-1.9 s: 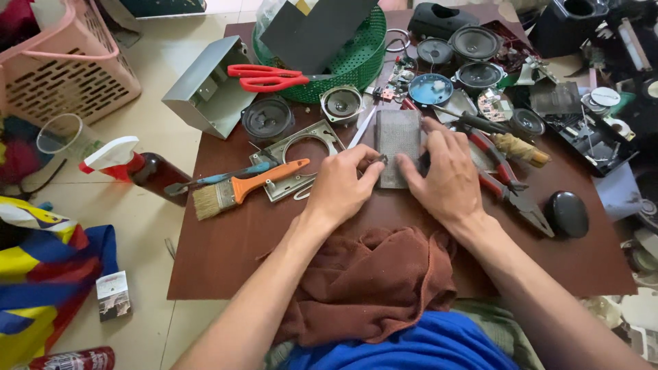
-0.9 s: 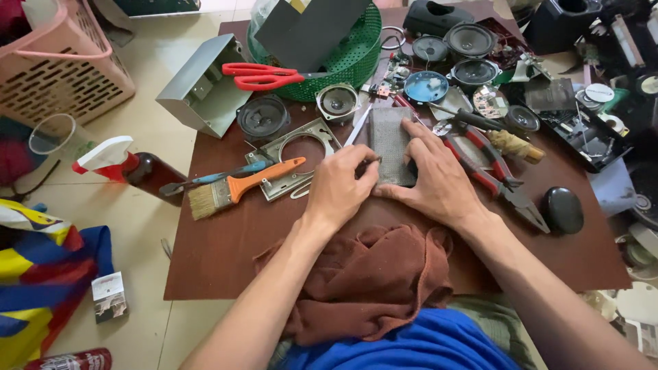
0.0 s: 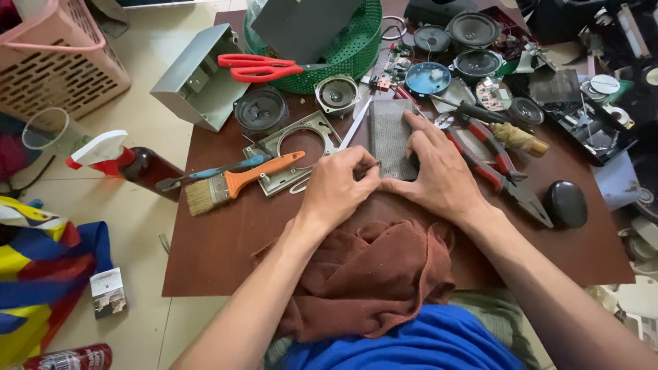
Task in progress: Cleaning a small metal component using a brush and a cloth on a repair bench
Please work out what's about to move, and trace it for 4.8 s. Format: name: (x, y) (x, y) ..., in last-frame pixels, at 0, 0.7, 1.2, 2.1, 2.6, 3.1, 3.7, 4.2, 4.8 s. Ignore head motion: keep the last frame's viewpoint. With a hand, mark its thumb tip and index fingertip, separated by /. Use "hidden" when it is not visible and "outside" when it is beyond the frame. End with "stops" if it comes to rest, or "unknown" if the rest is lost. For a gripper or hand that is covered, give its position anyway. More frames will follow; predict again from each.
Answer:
gray metal mesh speaker grille: (394, 142) (393, 141) (393, 141) (391, 140) (391, 140) (392, 141) (391, 139) (393, 169) (393, 171)
small dark scrubbing piece: (376, 163) (376, 165) (375, 161) (365, 148) (369, 149) (370, 150) (366, 139) (365, 140) (375, 145)
left hand: (378, 168)/(372, 168) (379, 169)/(374, 170) (377, 165)/(373, 163) (370, 153)/(367, 150) (374, 157)/(370, 151) (374, 158)/(370, 151) (364, 146)/(366, 144) (364, 148)/(366, 146) (377, 149)/(374, 151)
right hand: (380, 185)/(414, 158) (379, 186)/(413, 158) (380, 185)/(413, 158) (390, 160)/(389, 153) (386, 184)/(378, 178) (394, 176)/(383, 168) (386, 163)/(410, 159) (401, 185)/(418, 180) (401, 149)/(413, 141)

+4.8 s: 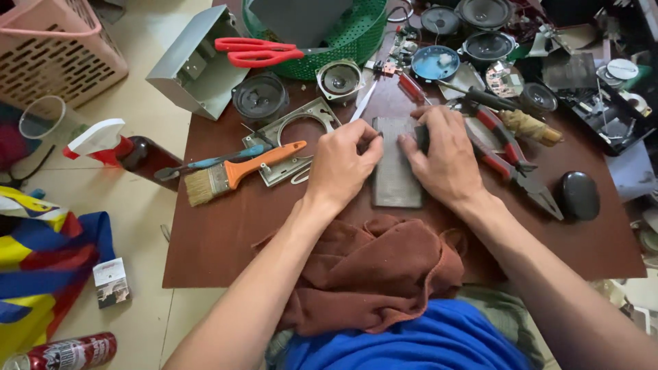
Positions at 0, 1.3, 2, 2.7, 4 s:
right hand: (405, 138)/(419, 129) (402, 157)/(430, 137) (412, 124)/(433, 135) stops

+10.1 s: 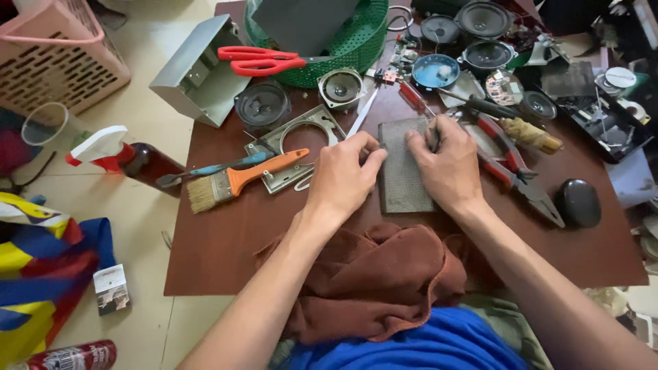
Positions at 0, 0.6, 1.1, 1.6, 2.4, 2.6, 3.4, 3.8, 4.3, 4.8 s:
gray metal mesh speaker grille: (407, 165) (406, 165) (406, 165) (407, 165) (407, 165) (406, 165) (407, 166) (406, 166) (408, 164) (420, 160)
small dark scrubbing piece: (381, 147) (384, 148) (387, 153) (387, 152) (386, 153) (386, 154) (386, 155) (384, 149) (375, 148) (367, 148)
right hand: (413, 134)/(432, 148) (414, 133)/(433, 149) (413, 134)/(433, 148) (413, 134)/(433, 148) (413, 135)/(433, 149) (412, 134)/(432, 148) (413, 134)/(434, 148) (413, 134)/(434, 148) (407, 136)/(430, 144) (407, 172)/(449, 159)

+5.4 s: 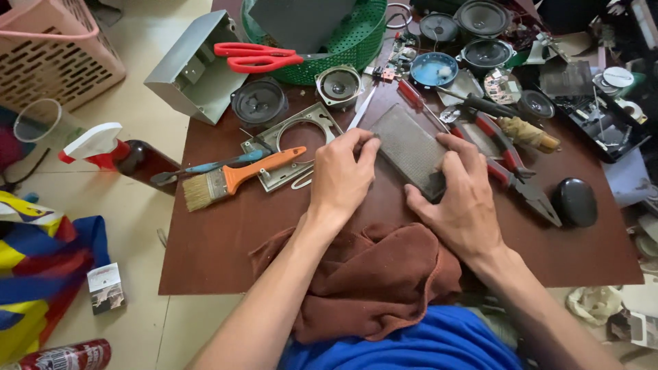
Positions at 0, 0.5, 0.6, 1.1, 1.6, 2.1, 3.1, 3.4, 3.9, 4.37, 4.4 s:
small dark scrubbing piece: (375, 137) hidden hidden hidden hidden hidden (355, 128) (358, 131) hidden hidden hidden
left hand: (375, 140)/(376, 140) (382, 147)/(380, 148) (375, 141)/(371, 141) (375, 134)/(374, 135) (378, 141)/(379, 140) (382, 139)/(381, 140) (353, 131)/(357, 131) (352, 140)/(356, 131) (368, 138)/(367, 142) stops
right hand: (411, 189)/(440, 174) (411, 190)/(439, 175) (410, 190)/(439, 176) (406, 184)/(436, 173) (408, 179)/(439, 177) (414, 175)/(443, 180) (439, 169)/(457, 175) (429, 170)/(447, 175) (423, 175)/(444, 180) (418, 177)/(441, 180) (418, 177)/(441, 180)

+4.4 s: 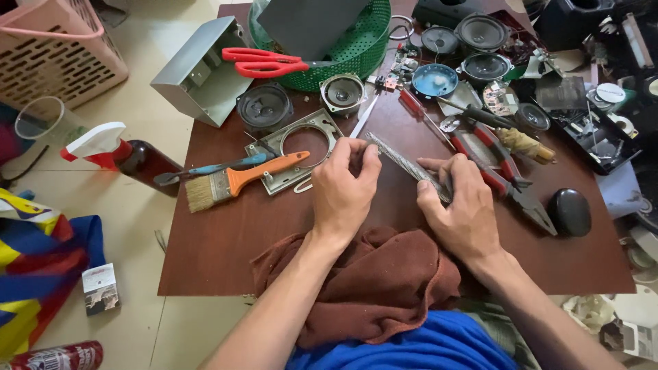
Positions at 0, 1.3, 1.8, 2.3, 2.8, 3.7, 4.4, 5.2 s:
gray metal mesh speaker grille: (408, 166) (405, 185) (401, 187) (424, 155) (454, 142) (412, 138) (404, 136) (395, 140)
brown cloth: (368, 286) (368, 286) (356, 279) (337, 252) (336, 260) (372, 277) stops
left hand: (371, 148)/(369, 152) (418, 168)/(413, 172) (398, 163)/(397, 166) (377, 129)/(379, 133) (388, 160)/(387, 174) (385, 134)/(381, 132) (377, 136)/(380, 125) (399, 139)/(396, 143)
right hand: (419, 184)/(441, 187) (419, 187)/(457, 160) (418, 198)/(446, 163) (423, 169)/(449, 163) (482, 145)/(479, 134) (415, 160)/(439, 144) (405, 155)/(423, 157) (405, 162)/(421, 159)

